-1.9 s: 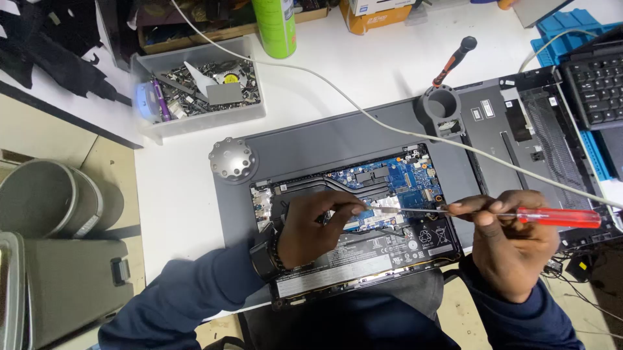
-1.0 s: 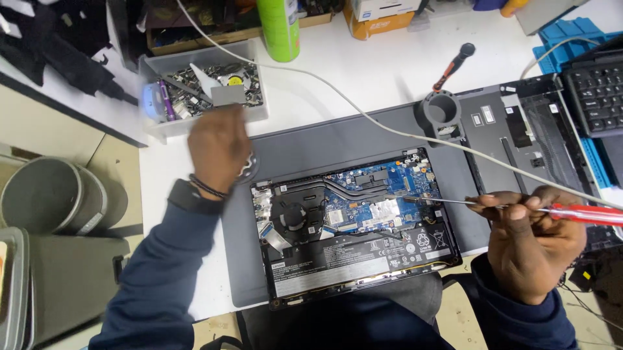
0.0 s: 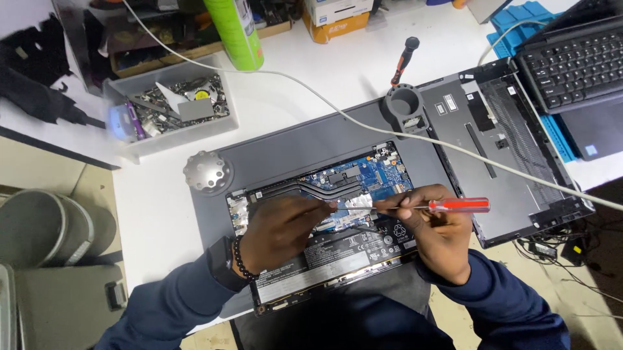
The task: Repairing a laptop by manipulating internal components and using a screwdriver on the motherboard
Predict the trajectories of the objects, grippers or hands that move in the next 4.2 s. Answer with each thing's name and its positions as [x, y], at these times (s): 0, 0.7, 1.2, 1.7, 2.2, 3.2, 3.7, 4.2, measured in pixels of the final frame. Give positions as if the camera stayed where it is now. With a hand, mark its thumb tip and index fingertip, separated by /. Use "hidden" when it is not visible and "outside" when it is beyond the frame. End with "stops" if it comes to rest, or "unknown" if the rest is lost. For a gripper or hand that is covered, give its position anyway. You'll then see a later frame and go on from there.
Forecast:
long screwdriver with red handle: [421, 207] [423, 220] [418, 229] [415, 232] [414, 223] [395, 208] [428, 215] [491, 254]
left hand: [317, 217]/[331, 209] [323, 223]/[333, 216] [325, 225]/[332, 218] [328, 232]/[336, 227] [330, 233]/[327, 217] [337, 257]/[341, 248] [341, 242]/[341, 232] [311, 205]/[314, 203]
right hand: [400, 207]/[405, 201] [403, 222]/[413, 218] [389, 233]/[419, 233] [387, 238]/[413, 235] [397, 226]/[401, 219] [403, 204]/[409, 176] [427, 219]/[441, 205] [494, 258]/[457, 245]

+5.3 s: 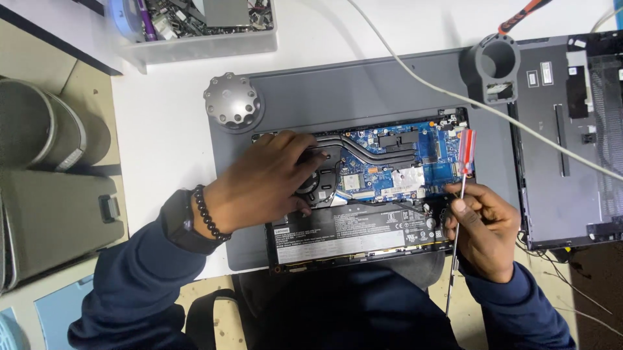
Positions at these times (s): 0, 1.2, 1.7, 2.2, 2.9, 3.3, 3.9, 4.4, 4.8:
long screwdriver with red handle: [459, 209] [470, 205] [467, 204] [438, 206] [477, 323] [463, 299] [455, 287] [462, 291] [462, 290]
black laptop with exposed motherboard: [362, 194] [362, 194] [362, 194] [354, 188] [423, 129] [373, 72] [364, 72] [338, 51] [335, 53]
left hand: [307, 211]/[322, 158] [286, 150]/[295, 141] [298, 153]/[302, 139] [323, 271]/[352, 233] [243, 162]/[294, 138] [269, 29]/[262, 36] [266, 15]/[238, 44] outside outside
right hand: [455, 204]/[450, 188] [466, 201]/[459, 189] [463, 203]/[455, 191] [434, 217]/[428, 206] [484, 331]/[468, 326] [459, 313]/[450, 296] [454, 302]/[442, 287] [458, 302]/[447, 289] [457, 303]/[448, 289]

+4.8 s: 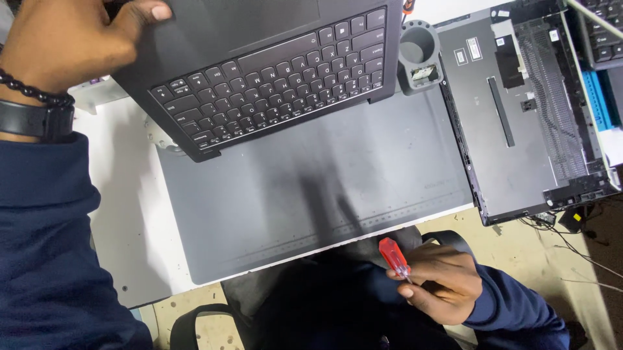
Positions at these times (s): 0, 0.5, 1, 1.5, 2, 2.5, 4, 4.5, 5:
long screwdriver with red handle: [404, 272] [415, 289] [477, 275] [450, 210] [442, 201] [442, 210] [451, 197] [442, 202] [442, 203]
black laptop with exposed motherboard: [271, 63] [340, 128] [314, 192] [308, 186] stops
left hand: [156, 1]/[119, 22] [216, 191]/[196, 161] [287, 302]/[285, 256] [277, 282]/[282, 253] [322, 246]/[318, 207] [309, 201]/[314, 197] [265, 159]/[267, 142] [299, 185]/[294, 180] [299, 188]/[302, 177]
right hand: [400, 286]/[392, 273] [413, 303]/[403, 286] [461, 278]/[467, 296] [445, 216]/[441, 205] [436, 202]/[431, 197] [437, 208]/[429, 201] [458, 193]/[440, 188] [445, 200]/[433, 193] [445, 200]/[432, 194]

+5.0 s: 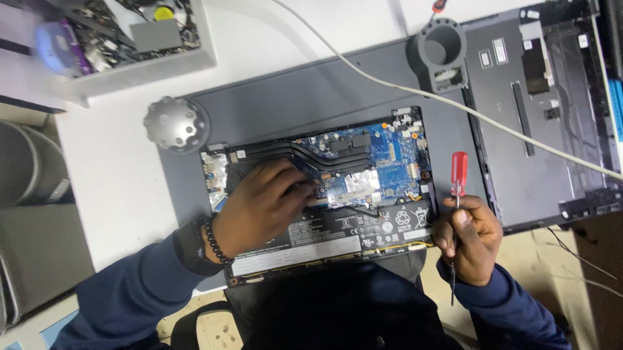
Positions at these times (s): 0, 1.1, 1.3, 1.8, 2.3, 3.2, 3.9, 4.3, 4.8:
long screwdriver with red handle: [457, 216] [463, 214] [462, 215] [463, 214] [465, 211] [567, 235] outside [469, 328] [501, 279]
left hand: [310, 198]/[312, 186] [307, 188]/[324, 174] [332, 171]/[339, 158] [301, 158]/[305, 157] [232, 150]/[267, 133] [311, 186]/[328, 171] [343, 169]/[343, 163] stops
right hand: [461, 213]/[446, 205] [468, 208]/[456, 201] [467, 208]/[454, 201] [469, 207]/[458, 200] [470, 206]/[459, 204] [564, 271]/[571, 237] outside outside [612, 306]/[456, 279]

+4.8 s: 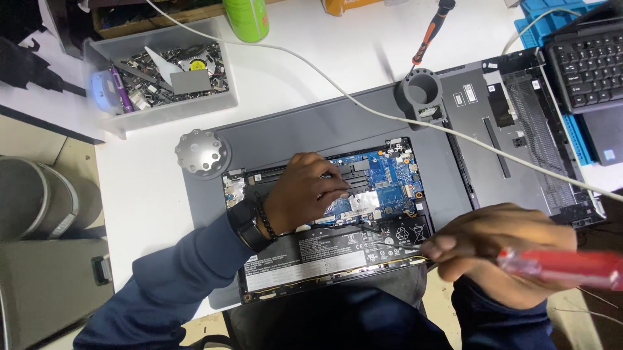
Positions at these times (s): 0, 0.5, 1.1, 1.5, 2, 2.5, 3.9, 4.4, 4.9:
long screwdriver with red handle: [482, 256] [512, 237] [520, 242] [517, 241] [505, 240] [497, 239] [437, 166] [443, 149] [480, 190]
left hand: [346, 195]/[348, 187] [343, 198]/[346, 192] [342, 199]/[338, 196] [340, 198]/[337, 196] [342, 196]/[336, 195] [341, 198]/[336, 197] [330, 194]/[336, 180] [331, 188]/[335, 184] [335, 190]/[331, 184]
right hand: [555, 258]/[450, 264] [468, 242]/[516, 229] [466, 234]/[490, 235] [481, 254]/[482, 231] [516, 237]/[473, 243] [481, 245]/[463, 237] [429, 172]/[452, 155] [440, 156]/[455, 135] [522, 196]/[509, 191]

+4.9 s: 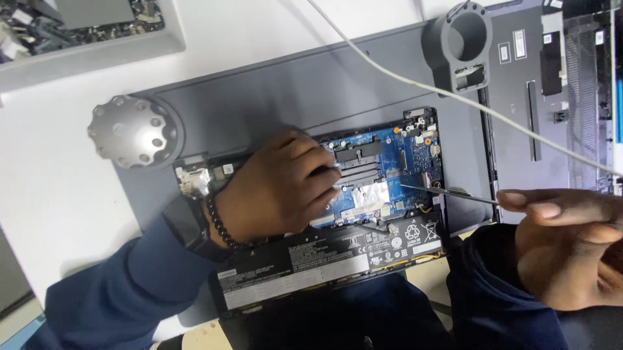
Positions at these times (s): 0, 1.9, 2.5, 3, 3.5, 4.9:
long screwdriver with red handle: [540, 211] [555, 248] [545, 236] [518, 244] [544, 193] [472, 154]
left hand: [339, 190]/[332, 180] [331, 213]/[306, 226] [334, 205]/[297, 218] [289, 148]/[284, 169] [338, 198]/[341, 189] [372, 197]/[384, 146]
right hand: [609, 236]/[583, 218] [596, 257]/outside [589, 246]/[606, 253] [603, 313]/[556, 282] [547, 204]/[585, 184] [453, 165]/[443, 155]

